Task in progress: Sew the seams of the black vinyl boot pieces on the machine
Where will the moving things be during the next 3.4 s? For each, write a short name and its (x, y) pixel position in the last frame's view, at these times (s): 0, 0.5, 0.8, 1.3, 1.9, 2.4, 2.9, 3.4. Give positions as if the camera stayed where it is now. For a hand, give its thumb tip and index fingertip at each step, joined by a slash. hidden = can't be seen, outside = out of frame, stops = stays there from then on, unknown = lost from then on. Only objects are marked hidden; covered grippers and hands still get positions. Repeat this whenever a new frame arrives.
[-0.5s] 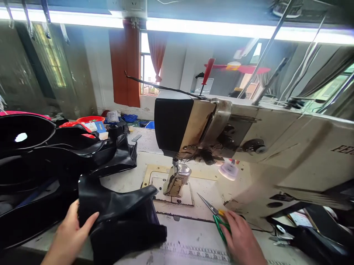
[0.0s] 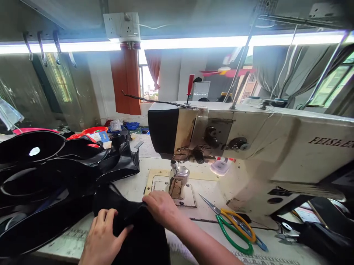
black vinyl boot upper: (133, 225) (155, 264) (157, 260) (169, 256) outside outside outside outside
scissors with green and yellow handles: (226, 219) (226, 219) (226, 219) (220, 212) (207, 238) (205, 240) (197, 239) (199, 237)
right hand: (144, 200)/(144, 202) (158, 227)/(165, 240) (166, 226)/(167, 234) (239, 225)/(227, 212) (215, 245)/(217, 237) (210, 252)/(212, 240) (198, 252)/(204, 240) (205, 245)/(206, 237)

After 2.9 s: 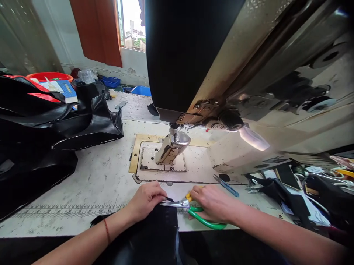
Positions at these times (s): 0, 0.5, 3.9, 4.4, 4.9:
scissors with green and yellow handles: (191, 205) (192, 203) (191, 216) (190, 217) (179, 218)
right hand: (188, 213)/(193, 201) (196, 207)/(195, 199) (196, 215)/(194, 210) (193, 219)/(193, 212) (179, 221)/(180, 209)

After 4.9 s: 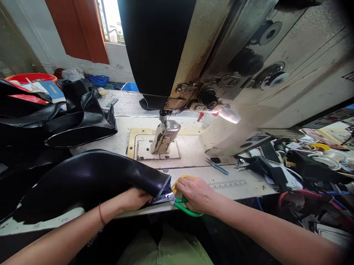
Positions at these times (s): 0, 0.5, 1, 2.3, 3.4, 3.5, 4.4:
black vinyl boot upper: hidden (92, 179) (112, 171) (150, 177) (149, 175) (149, 177) (150, 174)
scissors with green and yellow handles: (176, 197) (159, 207) (201, 202) (160, 228) (158, 224) stops
right hand: (177, 200)/(178, 191) (168, 206)/(162, 198) (185, 201)/(185, 188) (162, 213)/outside (156, 210)/(161, 253) (156, 210)/(162, 253) (161, 207)/outside

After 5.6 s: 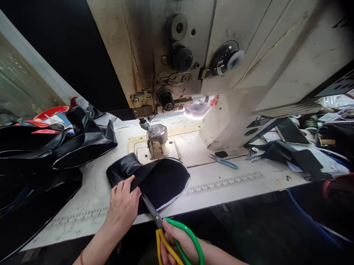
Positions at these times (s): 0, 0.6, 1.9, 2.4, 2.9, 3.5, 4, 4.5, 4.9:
black vinyl boot upper: (88, 141) (88, 141) (88, 141) (87, 147) (119, 195) (118, 198) (130, 206) (144, 220) (153, 226)
scissors with green and yellow handles: (163, 227) (160, 223) hidden hidden hidden (108, 169) (138, 170) (156, 176) (167, 180)
left hand: (137, 191)/(138, 193) (131, 195)/(133, 199) (45, 222)/(43, 229) (111, 142)/(111, 138) (83, 224)/(98, 204) (102, 243)/(112, 228) (104, 224)/(105, 215) (118, 225)/(112, 235) (150, 187)/(152, 187)
right hand: (164, 217)/outside (157, 214)/(162, 255) unknown

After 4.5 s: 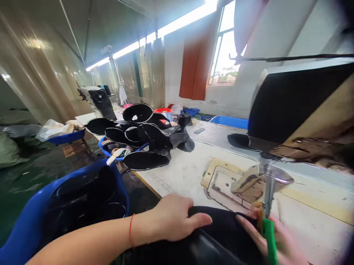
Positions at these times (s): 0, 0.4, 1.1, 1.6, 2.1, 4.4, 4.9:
black vinyl boot upper: (213, 239) (208, 254) (224, 264) (223, 261) (219, 247) hidden hidden
scissors with green and yellow handles: (244, 217) (255, 236) outside outside outside outside outside
left hand: (204, 217)/(188, 218) (223, 218)/(222, 220) (247, 245)/(245, 252) (243, 237)/(247, 249) (246, 225)/(247, 231) unknown

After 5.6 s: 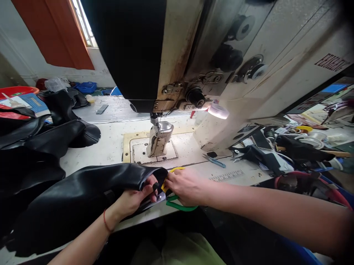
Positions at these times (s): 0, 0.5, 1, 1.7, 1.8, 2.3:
black vinyl boot upper: (86, 202) (75, 210) (144, 189) (152, 186) stops
scissors with green and yellow handles: (166, 197) (169, 196) (194, 172) (167, 245) (163, 243) (163, 242)
left hand: (153, 183)/(153, 191) (121, 215)/(123, 206) (75, 219)/(73, 209) (133, 204)/(140, 200) (133, 204)/(137, 204) (132, 201)/(135, 206)
right hand: (175, 191)/(169, 186) (180, 193)/(177, 190) (170, 179)/(174, 171) (172, 238)/outside (165, 232)/outside (161, 233)/outside

